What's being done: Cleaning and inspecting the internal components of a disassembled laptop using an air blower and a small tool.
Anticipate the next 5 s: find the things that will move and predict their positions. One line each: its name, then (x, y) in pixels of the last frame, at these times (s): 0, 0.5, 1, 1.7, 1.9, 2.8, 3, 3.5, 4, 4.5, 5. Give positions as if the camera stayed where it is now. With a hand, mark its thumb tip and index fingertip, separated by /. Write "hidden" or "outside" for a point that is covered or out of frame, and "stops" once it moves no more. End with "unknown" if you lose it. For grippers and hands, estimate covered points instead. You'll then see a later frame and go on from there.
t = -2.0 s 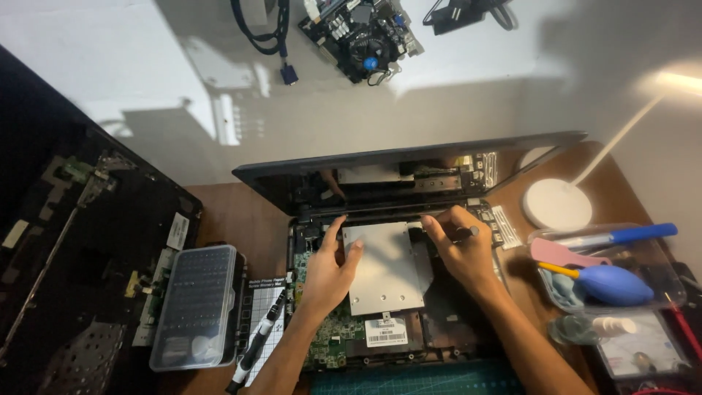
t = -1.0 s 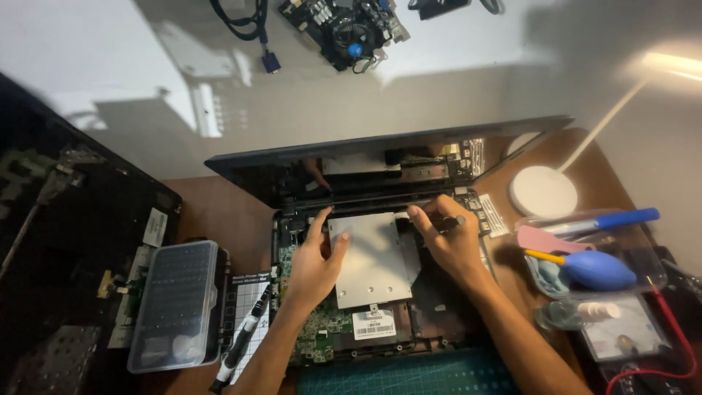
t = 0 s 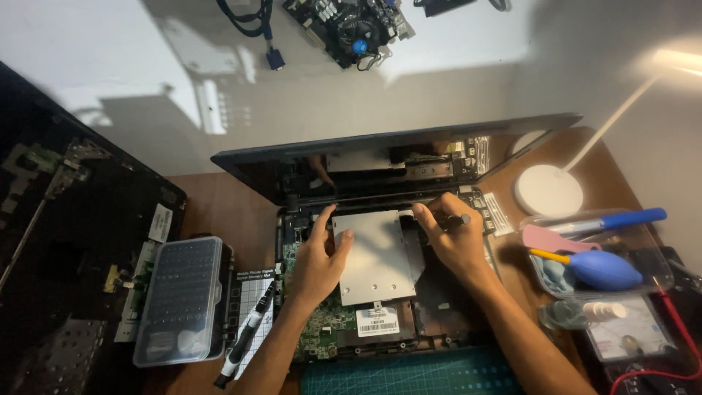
small black cleaning brush: (451, 222) (451, 222) (450, 222) (451, 222) (453, 220) (452, 221) (451, 221) (450, 222) (451, 222) (453, 217) (437, 230)
right hand: (419, 206)/(428, 217) (417, 206)/(427, 217) (417, 206)/(429, 218) (418, 205)/(427, 216) (418, 206)/(428, 218) (419, 207)/(430, 216) (419, 206)/(430, 216) (417, 209)/(427, 217) (422, 208)/(430, 218) (439, 199)/(433, 222) (422, 206)/(425, 237)

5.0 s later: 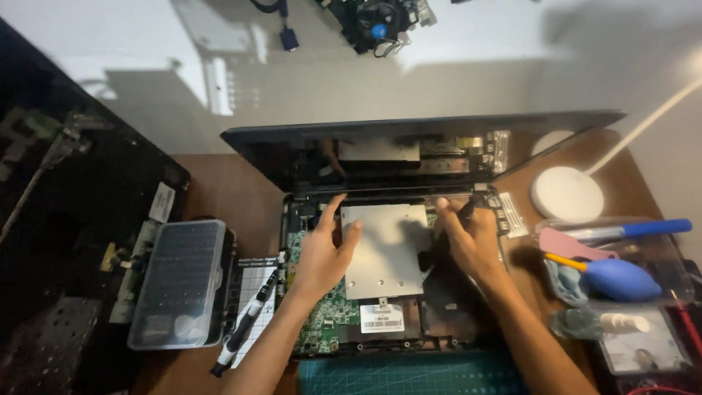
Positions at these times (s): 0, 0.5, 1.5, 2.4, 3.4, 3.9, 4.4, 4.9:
small black cleaning brush: (452, 228) (450, 229) (430, 223) (400, 221) (395, 230) (390, 228) (393, 226) (400, 251)
left hand: (357, 222)/(345, 199) (356, 222)/(345, 198) (356, 223)/(344, 199) (330, 212)/(345, 198) (332, 211)/(346, 199) (330, 212)/(345, 201) (322, 212)/(342, 200) (324, 212)/(344, 201)
right hand: (438, 202)/(438, 235) (448, 195)/(443, 229) (412, 224)/(421, 216) (405, 235)/(398, 212) (406, 240)/(405, 223) (399, 239)/(397, 222) (401, 231)/(394, 216) (406, 247)/(399, 242)

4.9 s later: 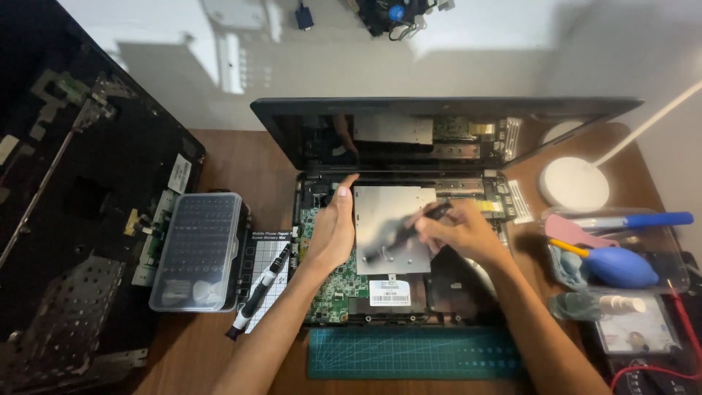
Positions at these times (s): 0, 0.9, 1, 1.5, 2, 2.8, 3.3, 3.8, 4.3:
small black cleaning brush: (411, 229) (422, 196) (428, 203) (467, 194) (463, 197) (460, 202) (462, 206) (462, 204) (454, 186)
left hand: (341, 188)/(358, 180) (342, 188)/(356, 178) (342, 188)/(357, 178) (362, 196)/(357, 178) (367, 202)/(356, 179) (363, 202)/(356, 177) stops
right hand: (417, 225)/(410, 221) (448, 183)/(429, 184) (445, 184)/(428, 196) (476, 170)/(474, 202) (472, 174)/(471, 203) (466, 177)/(461, 202) (465, 171)/(467, 206) (466, 177)/(467, 208) (453, 180)/(449, 190)

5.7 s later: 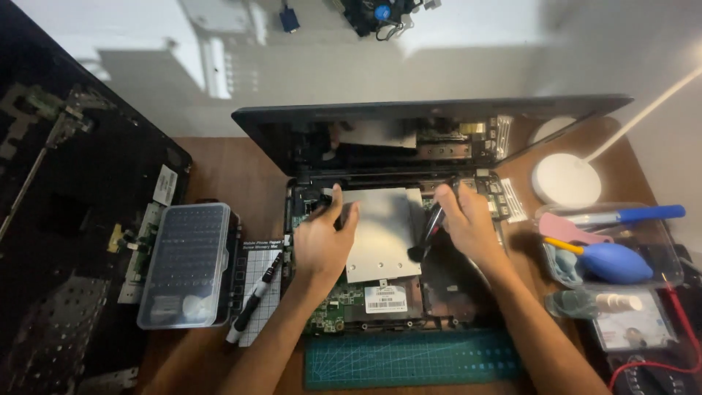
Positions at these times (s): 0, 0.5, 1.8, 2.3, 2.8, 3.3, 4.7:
small black cleaning brush: (434, 221) (428, 225) (447, 216) (476, 236) (597, 223) hidden hidden
left hand: (356, 207)/(341, 191) (357, 210)/(347, 195) (437, 239)/(439, 208) (466, 245)/(484, 213) (549, 242)/(592, 215) (590, 244)/(597, 229) (596, 255)/(599, 251)
right hand: (441, 187)/(439, 209) (426, 194)/(427, 214) (454, 186)/(454, 209) (498, 202)/(529, 174) (586, 220)/(652, 203) (622, 223)/(636, 218) (633, 255)/(629, 240)

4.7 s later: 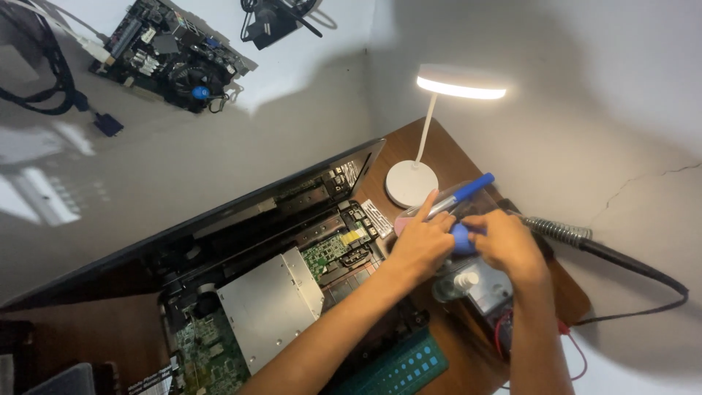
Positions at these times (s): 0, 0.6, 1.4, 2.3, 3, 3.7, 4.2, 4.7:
blue air blower with yellow nozzle: (464, 238) (468, 238) (421, 247) (292, 286) (287, 281) (275, 299) (286, 294) (290, 270)
silver optical drive: (270, 307) (270, 307) (270, 307) (270, 307) (265, 327) (268, 326) (263, 331) (264, 321)
left hand: (449, 242)/(451, 237) (448, 234)/(450, 235) (381, 260)/(391, 264) (263, 315)/(227, 287) (270, 324)/(214, 316) (279, 323)/(221, 304) (262, 327)/(231, 299) (211, 302)/(232, 285)
right hand: (469, 234)/(464, 220) (470, 257)/(464, 220) (429, 270)/(413, 235) (287, 280)/(296, 265) (272, 275)/(287, 261) (277, 283)/(280, 271) (297, 276)/(293, 267) (289, 252)/(303, 257)

